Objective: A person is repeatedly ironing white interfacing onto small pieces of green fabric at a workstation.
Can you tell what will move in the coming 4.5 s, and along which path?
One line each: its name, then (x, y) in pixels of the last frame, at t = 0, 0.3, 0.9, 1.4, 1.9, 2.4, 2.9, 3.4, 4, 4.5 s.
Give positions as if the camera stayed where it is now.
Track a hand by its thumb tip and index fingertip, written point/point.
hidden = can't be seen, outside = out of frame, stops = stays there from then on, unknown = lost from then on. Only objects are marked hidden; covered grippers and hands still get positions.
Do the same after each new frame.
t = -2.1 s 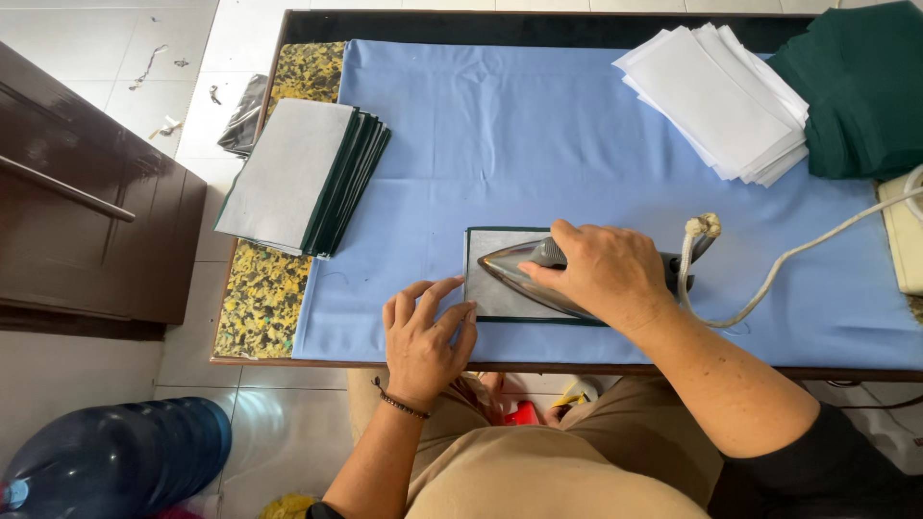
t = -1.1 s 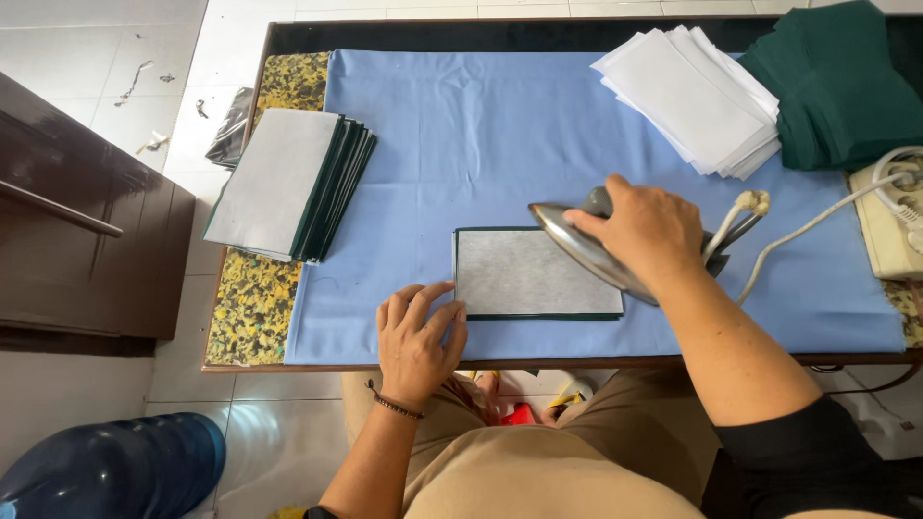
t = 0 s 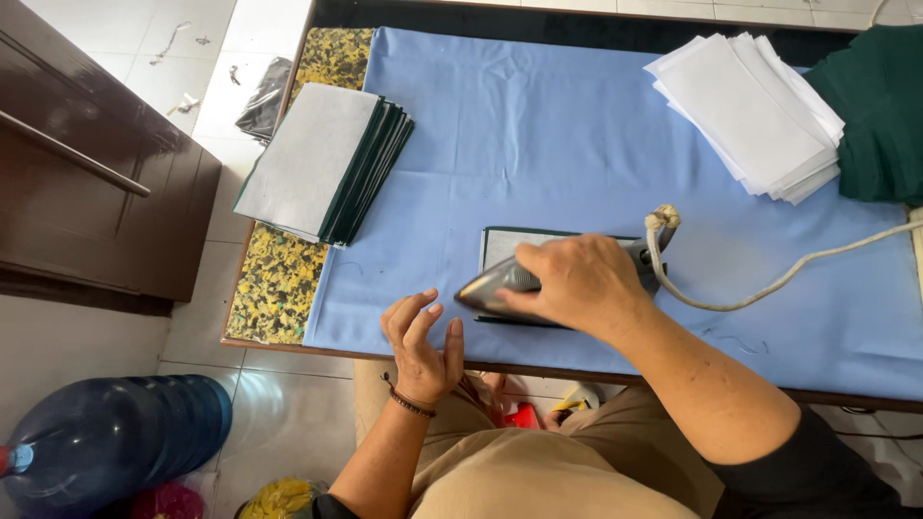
grey electric iron: (555, 281) (570, 282) (657, 275) (722, 271) (750, 269) stops
green fabric piece: hidden hidden hidden hidden hidden outside outside outside (729, 443) (599, 292)
left hand: (454, 320)/(440, 307) (464, 314)/(470, 300) (494, 307)/(494, 302) (494, 306)/(496, 302) (493, 308)/(496, 297) (472, 317)/(469, 305) (469, 317)/(469, 307) (506, 308)/(496, 288) (541, 418)/(525, 400) (505, 264)/(499, 228)
right hand: (501, 300)/(542, 277) (511, 284)/(556, 272) (603, 254)/(654, 252) (675, 229)/(724, 237) outside (912, 165)/(910, 167) outside outside (752, 399)/(725, 401) (643, 254)/(636, 250)

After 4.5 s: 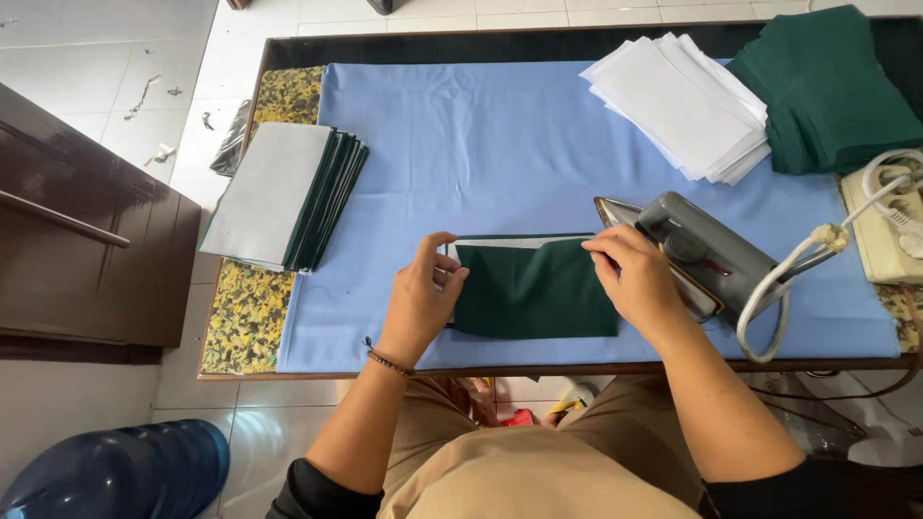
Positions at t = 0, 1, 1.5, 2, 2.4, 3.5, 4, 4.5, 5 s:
green fabric piece: (534, 290) (526, 277) (536, 270) stops
white interfacing sheet: hidden hidden hidden (681, 97) (692, 90) (549, 289) (532, 278) stops
left hand: (464, 275)/(453, 241) (452, 270)/(450, 246) (460, 319)/(455, 298) (459, 318)/(461, 302) (458, 317)/(460, 307) (476, 292)/(469, 293) (462, 283)/(438, 252) (457, 285)/(441, 263) (456, 286)/(442, 269)
right hand: (593, 250)/(585, 248) (574, 307)/(571, 282) (722, 207)/(694, 195) (713, 176)/(713, 166) (754, 124)/(749, 125) (635, 248)/(627, 229) (599, 281)/(600, 263) (594, 279)/(593, 263) (610, 270)/(617, 252)

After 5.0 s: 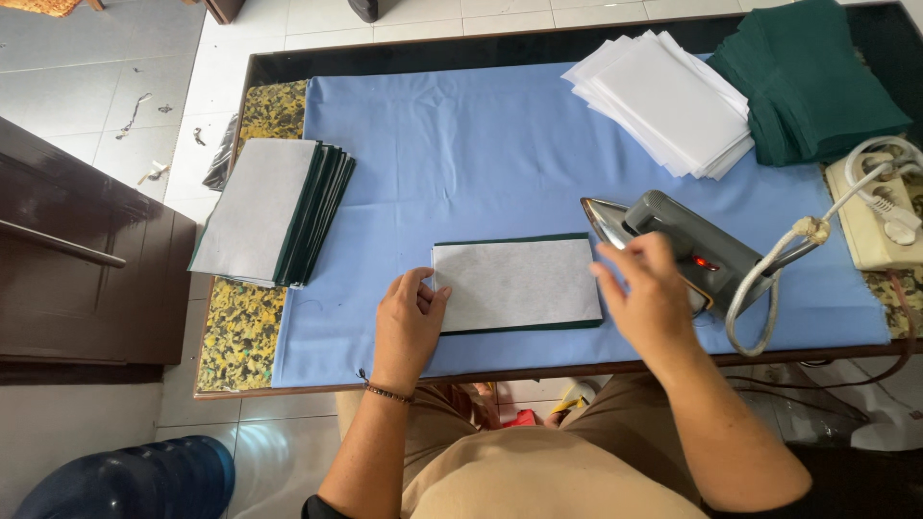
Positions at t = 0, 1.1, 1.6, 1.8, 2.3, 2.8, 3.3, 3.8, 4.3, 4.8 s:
grey electric iron: (678, 254) (561, 267) (557, 267) (557, 265) (561, 265) (631, 261) (572, 282) (501, 276) (476, 301) (473, 305)
white interfacing sheet: (516, 284) (497, 289) stops
left hand: (444, 292)/(430, 276) (445, 293)/(441, 271) (451, 306)/(440, 271) (452, 304)/(441, 270) (452, 304)/(440, 270) (453, 303)/(442, 270) (450, 303)/(441, 270) (374, 312)/(349, 293) (347, 327)/(305, 312) (347, 332)/(309, 311)
right hand: (595, 269)/(601, 251) (510, 243)/(551, 238) (510, 247)/(553, 247) (508, 246)/(553, 245) (511, 246)/(555, 245) (587, 227)/(633, 233) (519, 267)/(564, 263) (448, 267)/(489, 258) (424, 319)/(463, 293) (427, 321)/(460, 302)

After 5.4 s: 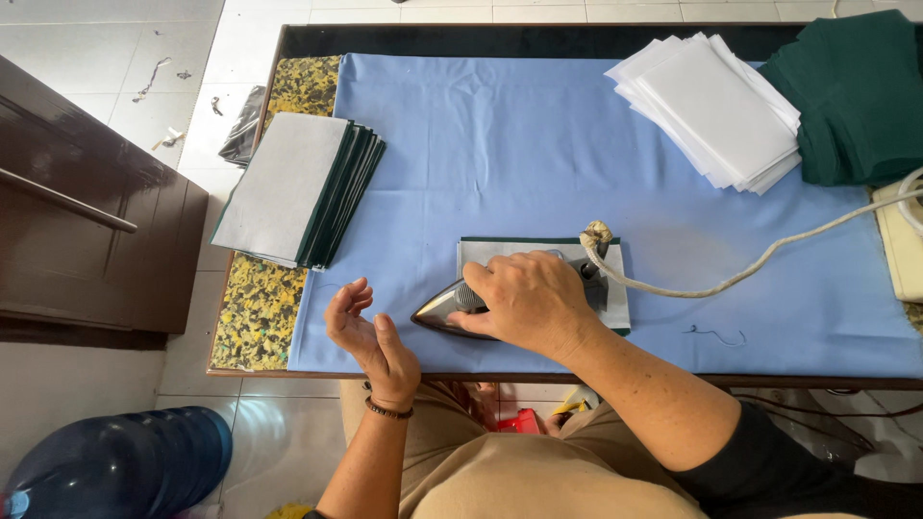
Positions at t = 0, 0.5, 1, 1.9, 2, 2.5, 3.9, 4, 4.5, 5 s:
grey electric iron: (509, 300) (514, 304) (578, 313) (628, 308) (590, 300) (537, 255) (637, 261) (632, 277) (535, 302) (532, 304)
left hand: (377, 318)/(345, 290) (376, 317)/(346, 289) (462, 295)/(448, 274) (463, 300)/(449, 267) (464, 302)/(440, 260) (465, 303)/(455, 274) (465, 300)/(465, 287) (464, 300)/(465, 286) (381, 306)/(348, 290) (381, 306)/(355, 287)
right hand: (456, 318)/(494, 298) (463, 326)/(499, 304) (531, 329)/(566, 309) (574, 313)/(617, 291) (536, 304)/(578, 282) (486, 251)/(525, 232) (588, 256)/(634, 240) (581, 277)/(621, 257) (487, 320)/(526, 296) (490, 327)/(523, 307)

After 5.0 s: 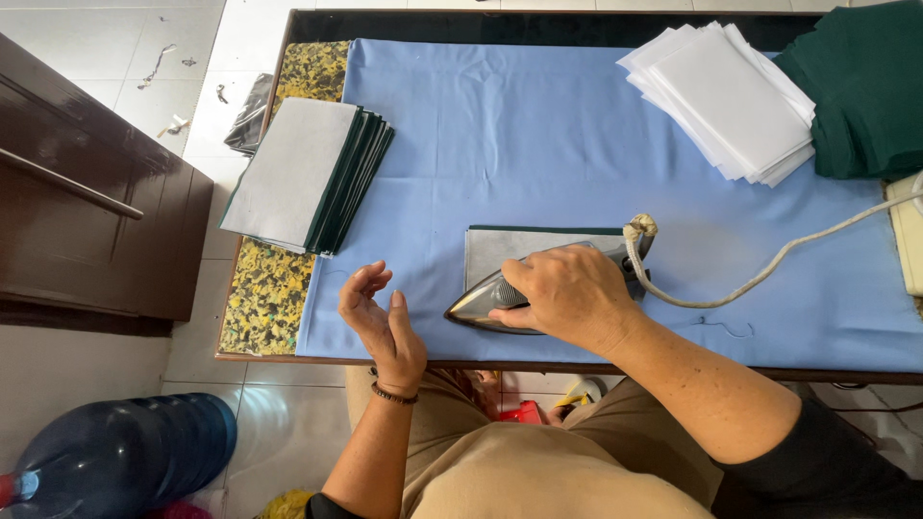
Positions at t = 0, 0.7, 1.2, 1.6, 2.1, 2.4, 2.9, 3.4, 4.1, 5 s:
grey electric iron: (542, 293) (545, 277) (534, 253) (537, 252) (561, 249) (599, 253) (601, 253) (605, 253) (612, 251) (549, 297)
left hand: (391, 292)/(366, 273) (411, 285)/(385, 269) (482, 304)/(449, 255) (482, 305)/(454, 256) (483, 306)/(478, 287) (482, 304)/(479, 286) (293, 232)/(270, 216) (214, 231)/(243, 259) (230, 235)/(241, 262) (241, 240)/(247, 261)
right hand: (500, 316)/(534, 295) (493, 285)/(531, 263) (483, 248)/(520, 231) (486, 260)/(524, 234) (507, 241)/(550, 225) (546, 237)/(596, 226) (554, 222)/(600, 228) (553, 219)/(604, 228) (559, 212)/(611, 218) (497, 310)/(540, 292)

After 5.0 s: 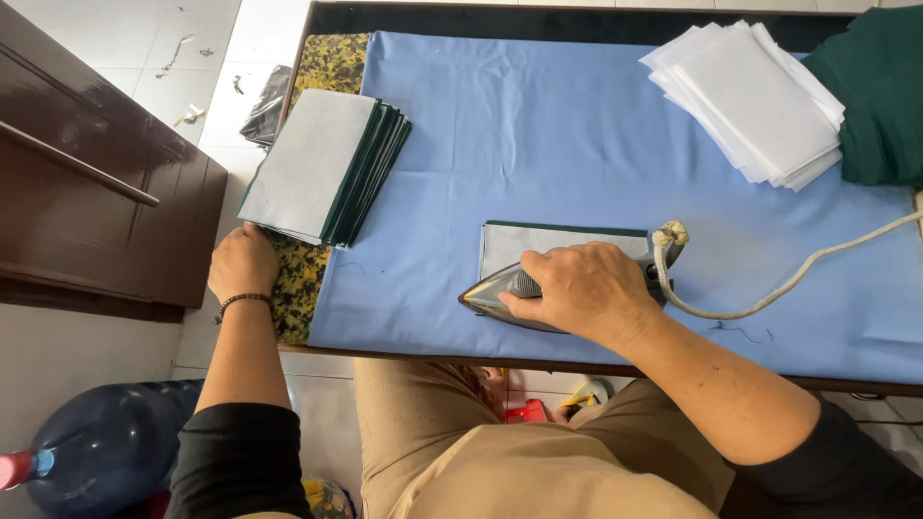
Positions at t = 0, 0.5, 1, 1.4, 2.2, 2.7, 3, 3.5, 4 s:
grey electric iron: (560, 293) (559, 291) (543, 269) (552, 245) (625, 260) (713, 270) (750, 278) (757, 280) (757, 280)
green fabric piece: (562, 271) (562, 271) (562, 271) (562, 271) (562, 271) (570, 270) (572, 269) (564, 249) (278, 125)
white interfacing sheet: (560, 268) (560, 268) (560, 268) (560, 268) (560, 268) (576, 270) (581, 268) (569, 244) (257, 118)
left hand: (253, 227)/(259, 249) (253, 224)/(258, 247) (251, 228)/(260, 248) (253, 228)/(261, 247) (247, 208)/(227, 194) (513, 240)/(483, 227) (507, 236)/(498, 214) (497, 225)/(497, 180) (237, 159)/(240, 128)
right hand: (507, 304)/(551, 287) (509, 303)/(550, 284) (491, 271)/(531, 255) (496, 226)/(539, 218) (574, 229)/(635, 230) (673, 221)/(730, 239) (705, 237)/(758, 214) (632, 264)/(649, 240) (609, 277)/(614, 264)

